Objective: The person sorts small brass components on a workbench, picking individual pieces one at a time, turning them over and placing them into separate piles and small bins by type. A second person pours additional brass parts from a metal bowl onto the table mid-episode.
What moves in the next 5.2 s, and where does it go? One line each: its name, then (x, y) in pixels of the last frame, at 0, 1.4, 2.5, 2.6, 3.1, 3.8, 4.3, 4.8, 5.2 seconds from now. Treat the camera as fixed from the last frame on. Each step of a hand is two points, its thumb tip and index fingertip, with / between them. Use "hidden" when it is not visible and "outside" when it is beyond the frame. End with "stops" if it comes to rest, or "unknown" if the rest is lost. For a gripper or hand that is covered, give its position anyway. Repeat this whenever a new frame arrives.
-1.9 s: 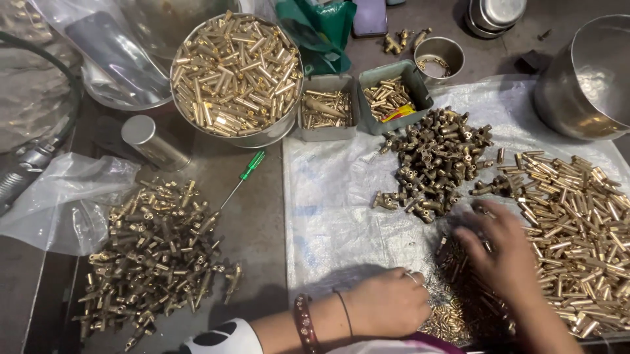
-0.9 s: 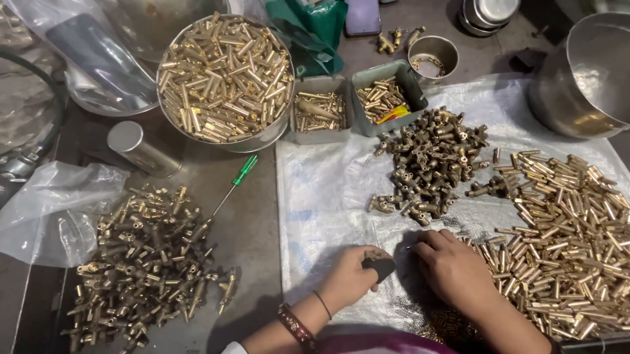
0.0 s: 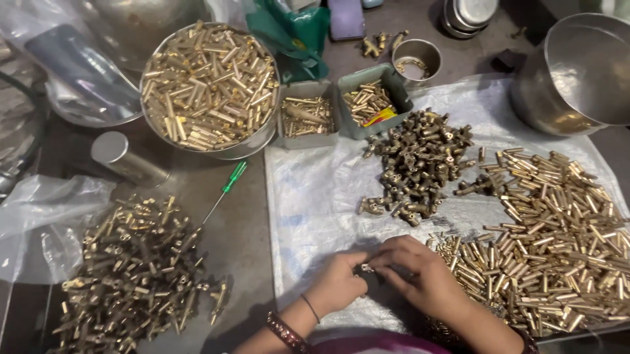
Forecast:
brass T-shaped valve fitting: (365, 267) (365, 264) (349, 268) (350, 267) (352, 268) (352, 274) (356, 283) (351, 287) (352, 287)
brass T-shaped valve fitting: (371, 206) (371, 206) (371, 206) (371, 206) (371, 206) (367, 232) (357, 255) stops
left hand: (365, 281)/(377, 269) (365, 276)/(372, 274) (346, 236)/(360, 252) (346, 238)/(361, 253) (350, 233)/(368, 254) (359, 249)/(369, 240) (375, 261)/(374, 230) (366, 269)/(368, 250) (368, 265)/(380, 255)
right hand: (385, 273)/(379, 262) (380, 265)/(377, 250) (366, 265)/(365, 253) (364, 265)/(364, 254) (376, 255)/(380, 247) (381, 241)/(378, 227) (436, 223)/(435, 212) (423, 230)/(425, 216) (416, 228)/(420, 217)

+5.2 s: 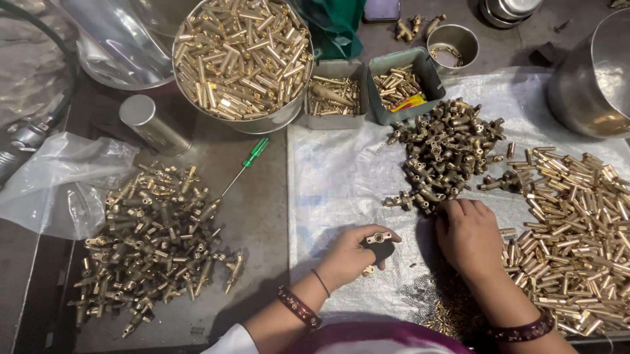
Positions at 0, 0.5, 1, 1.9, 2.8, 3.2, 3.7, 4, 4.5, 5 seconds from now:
brass T-shaped valve fitting: (378, 238) (377, 243) (379, 247) (383, 243) (381, 239) (384, 246) (382, 249) (381, 251) (373, 244) (382, 239)
left hand: (387, 249)/(400, 241) (379, 256)/(393, 238) (386, 258)/(396, 244) (395, 253)/(402, 250) (391, 252)/(399, 243) (382, 260)/(394, 242) (390, 254)/(399, 246) (386, 236)/(390, 251) (377, 222)/(390, 234) (382, 254)/(395, 243)
right hand: (439, 218)/(444, 207) (395, 250)/(392, 238) (395, 247)/(394, 239) (522, 233)/(527, 216) (424, 233)/(413, 213) (401, 239)/(397, 228) (396, 254)/(395, 237) (475, 218)/(479, 209) (418, 238)/(414, 222) (414, 230)/(415, 217)

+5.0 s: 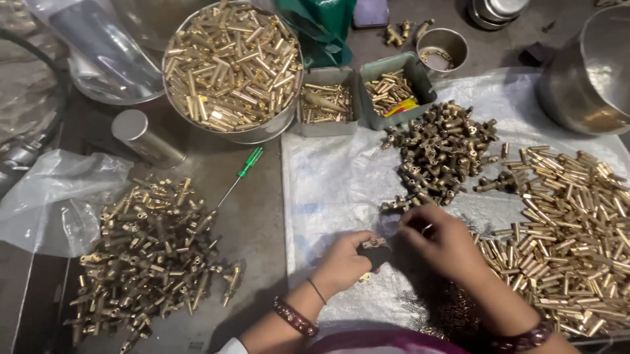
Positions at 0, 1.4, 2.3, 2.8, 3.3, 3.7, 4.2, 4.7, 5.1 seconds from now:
brass T-shaped valve fitting: (364, 276) (359, 270) (353, 263) (303, 253) hidden hidden hidden hidden hidden
brass T-shaped valve fitting: (373, 243) hidden (358, 245) (312, 225) hidden hidden hidden hidden hidden
brass T-shaped valve fitting: (488, 184) (488, 184) (488, 184) (488, 184) (498, 186) (385, 260) (381, 253) stops
left hand: (374, 258)/(386, 246) (375, 240)/(384, 245) (357, 226)/(365, 230) (301, 237)/(309, 224) (291, 257)/(299, 222) (381, 278)/(393, 260) (380, 275)/(393, 263) (376, 272)/(392, 254) (380, 275)/(392, 260)
right hand: (404, 232)/(405, 219) (448, 233)/(451, 222) (367, 241)/(367, 230) (433, 212)/(436, 202) (497, 185)/(505, 173) (474, 213)/(478, 202) (440, 220)/(442, 208) (397, 259)/(395, 237) (389, 256)/(385, 247)

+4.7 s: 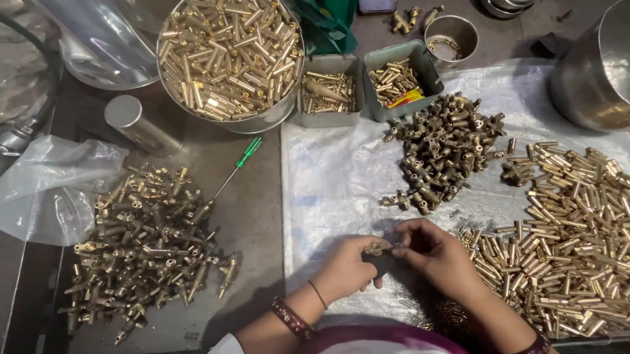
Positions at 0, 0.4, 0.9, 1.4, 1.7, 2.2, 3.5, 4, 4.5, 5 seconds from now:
brass T-shaped valve fitting: hidden hidden hidden hidden hidden hidden hidden (401, 207) (367, 248) (374, 249)
brass T-shaped valve fitting: (395, 201) (395, 201) (395, 201) (395, 201) (395, 201) (395, 201) (395, 201) (386, 204) (365, 212) (365, 212)
left hand: (376, 268)/(393, 250) (379, 270)/(392, 256) (372, 269)/(396, 254) (371, 268)/(388, 252) (373, 270)/(385, 262) (380, 249)/(382, 266) (364, 237)/(376, 246) (373, 248)/(384, 242) (374, 258)/(388, 246) (375, 266)/(392, 251)
right hand: (398, 255)/(396, 233) (390, 252)/(386, 243) (446, 240)/(459, 231) (396, 250)/(390, 239) (394, 246)/(391, 242) (447, 234)/(446, 223) (379, 258)/(383, 249) (415, 216)/(420, 206) (396, 244)/(396, 230) (416, 236)/(419, 226)

